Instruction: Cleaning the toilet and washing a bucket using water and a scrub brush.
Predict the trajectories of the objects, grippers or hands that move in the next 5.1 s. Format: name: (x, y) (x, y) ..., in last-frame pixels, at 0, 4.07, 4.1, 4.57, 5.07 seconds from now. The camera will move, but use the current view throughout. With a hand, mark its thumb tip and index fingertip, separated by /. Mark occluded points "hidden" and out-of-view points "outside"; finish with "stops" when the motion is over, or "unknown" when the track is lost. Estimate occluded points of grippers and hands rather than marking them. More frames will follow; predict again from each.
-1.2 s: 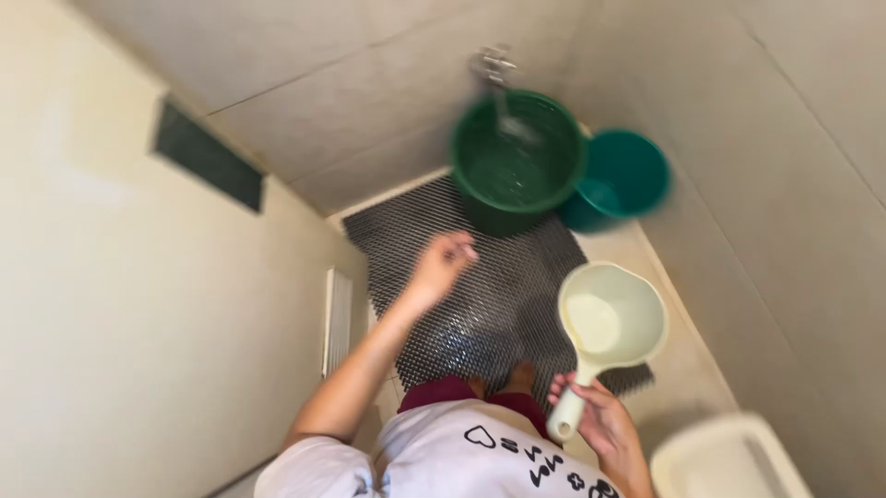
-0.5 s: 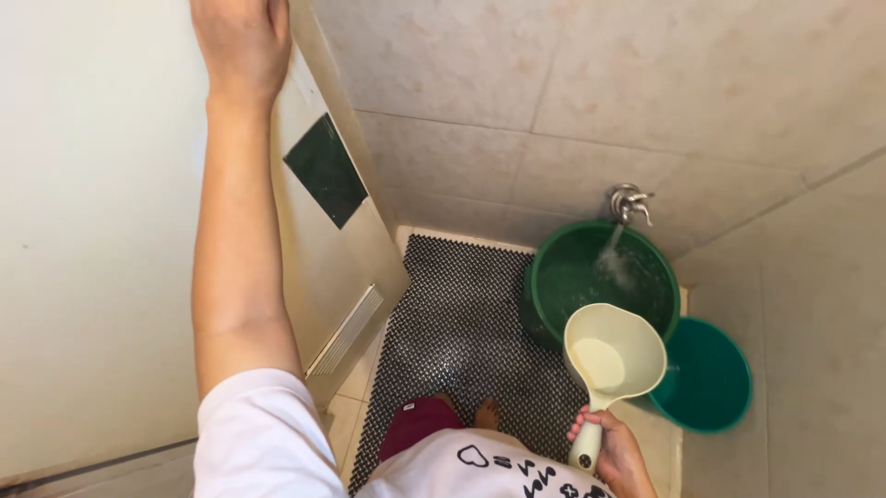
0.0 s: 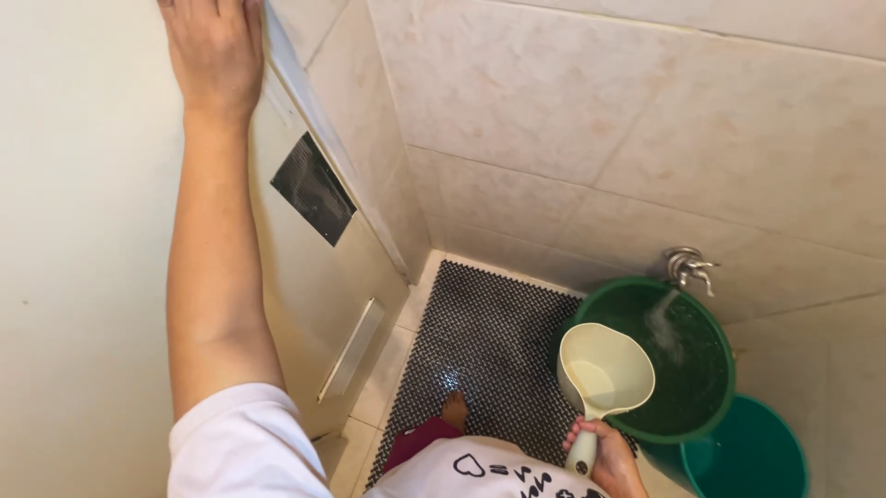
pale green plastic water dipper: (605, 371) (598, 369) (602, 369) (656, 392) (614, 379)
cream door with vent: (138, 263) (189, 251) stops
left hand: (246, 17)/outside (81, 9)/(112, 29) (71, 25)/(100, 42) (264, 265)/(278, 265) (434, 428)/(447, 422)
right hand: (584, 421)/(579, 419) (580, 395)/(575, 398) (581, 396)/(575, 398) (616, 413)/(611, 426) (592, 409)/(595, 420)

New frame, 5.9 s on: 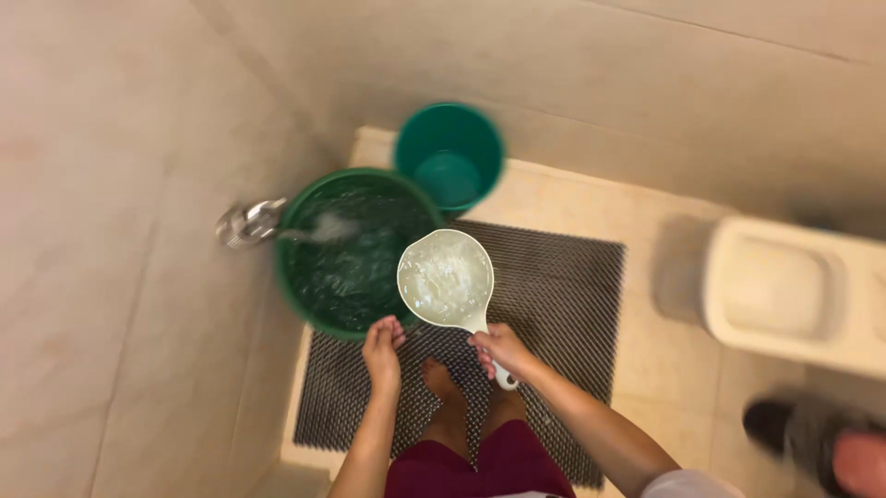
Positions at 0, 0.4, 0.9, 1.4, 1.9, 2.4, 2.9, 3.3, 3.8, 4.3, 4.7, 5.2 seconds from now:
pale green plastic water dipper: (446, 279) (666, 300) outside outside outside outside outside outside outside outside outside outside
left hand: (389, 323)/(397, 319) (572, 282)/(582, 283) (840, 332)/(845, 344) outside outside outside outside outside outside outside outside outside
right hand: (473, 339)/(480, 347) (643, 379)/(647, 393) outside outside outside outside outside outside outside outside outside outside

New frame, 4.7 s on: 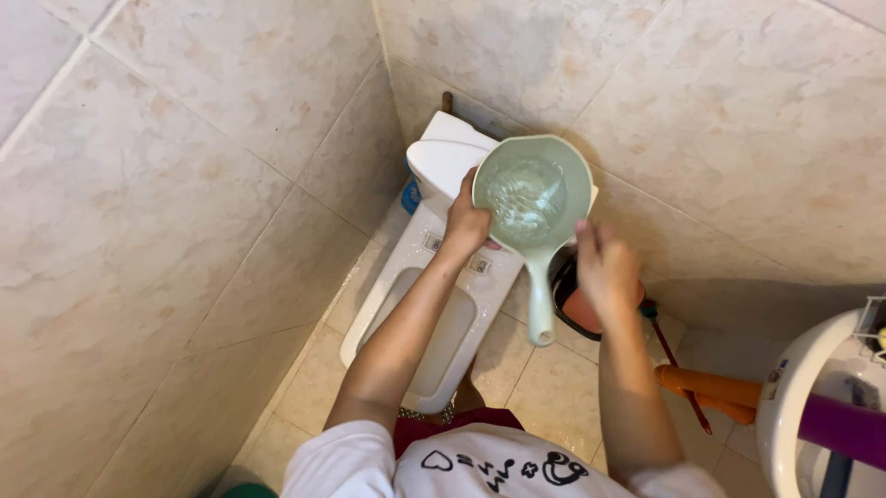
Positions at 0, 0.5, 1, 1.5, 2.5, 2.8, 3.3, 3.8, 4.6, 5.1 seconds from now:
pale green plastic water dipper: (533, 196) (502, 209) (511, 237) (542, 266) (575, 209) (580, 191) (591, 171) (598, 177) (640, 195) (622, 202)
left hand: (486, 213)/(482, 162) (464, 241)/(447, 192) (481, 258)/(455, 235) (498, 197)/(503, 199) (534, 186)/(539, 188) (549, 170)/(554, 170) (559, 165)/(559, 166) (538, 167)/(537, 165) (595, 178)/(594, 177) (570, 183)/(567, 199)
right hand: (573, 228)/(573, 233) (463, 235)/(464, 236) (518, 292)/(500, 278) (568, 301)/(550, 289) (596, 238)/(577, 229) (615, 220)/(595, 213) (623, 194)/(598, 190) (634, 188)/(602, 194) (647, 186)/(634, 193) (621, 185)/(597, 187)

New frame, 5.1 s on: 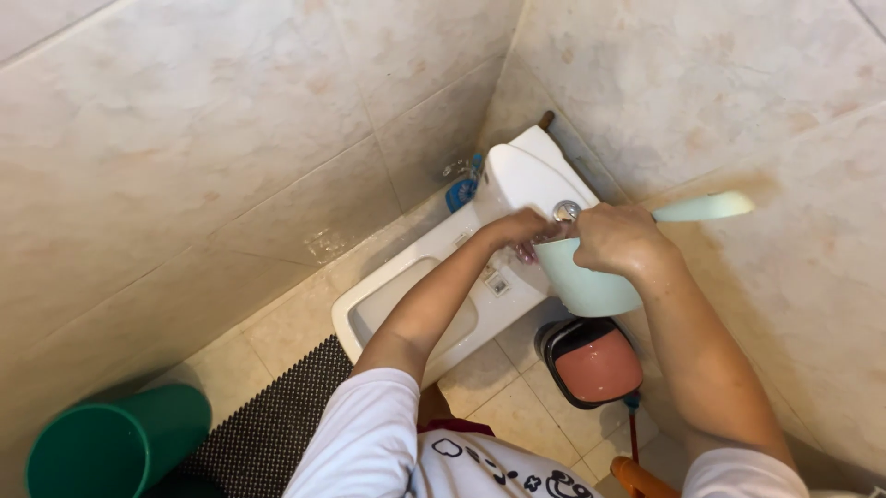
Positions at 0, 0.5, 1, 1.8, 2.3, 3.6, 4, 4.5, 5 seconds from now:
pale green plastic water dipper: (588, 273) (485, 209) (267, 325) outside outside outside outside outside (250, 465)
left hand: (560, 226)/(551, 240) (430, 209)/(437, 194) (218, 354)/(209, 337) outside outside outside outside outside (188, 448)/(205, 436)
right hand: (595, 255)/(574, 244) (486, 275)/(482, 255) (324, 344)/(316, 292) outside outside outside outside outside outside

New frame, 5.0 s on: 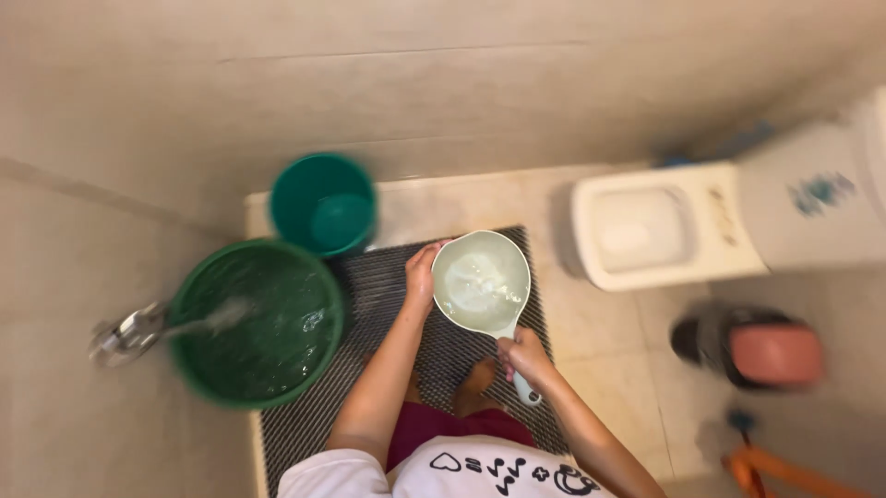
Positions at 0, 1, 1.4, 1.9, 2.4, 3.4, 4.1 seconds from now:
pale green plastic water dipper: (480, 282) (799, 326) outside outside outside (878, 289) (709, 301)
left hand: (436, 247)/(449, 244) (808, 254)/(816, 265) outside outside outside/(880, 205) (821, 251)/(821, 250) (670, 269)/(662, 276)
right hand: (499, 344)/(500, 350) (751, 377)/(743, 376) (858, 367)/(847, 367) outside outside (846, 332)/(842, 337) (719, 350)/(714, 357)

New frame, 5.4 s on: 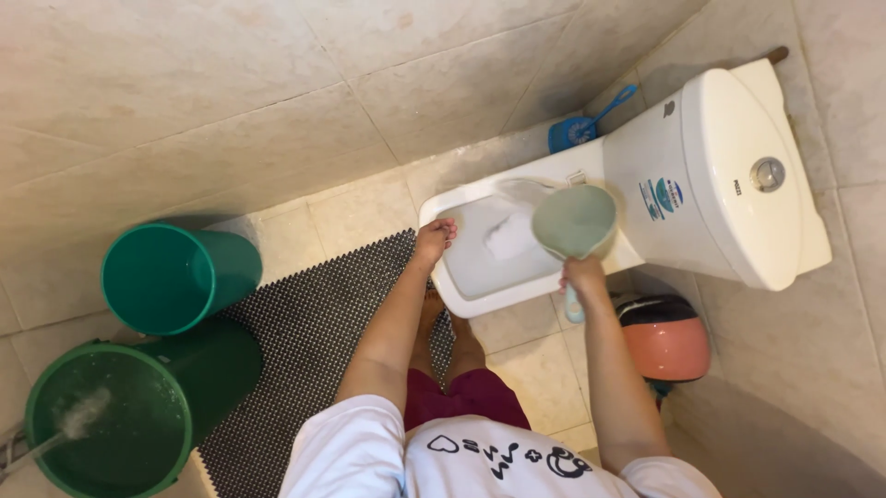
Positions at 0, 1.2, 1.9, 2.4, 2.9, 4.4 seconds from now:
pale green plastic water dipper: (574, 224) (464, 347) (367, 334) (365, 355) (344, 290) (52, 493)
left hand: (448, 226)/(456, 221) (416, 354)/(412, 348) (357, 405)/(350, 376) (343, 365)/(354, 355) (342, 364)/(353, 367) outside
right hand: (565, 259)/(564, 267) (478, 400)/(474, 398) (380, 397)/(366, 386) (356, 361)/(351, 347) (332, 353)/(337, 349) outside/(103, 487)

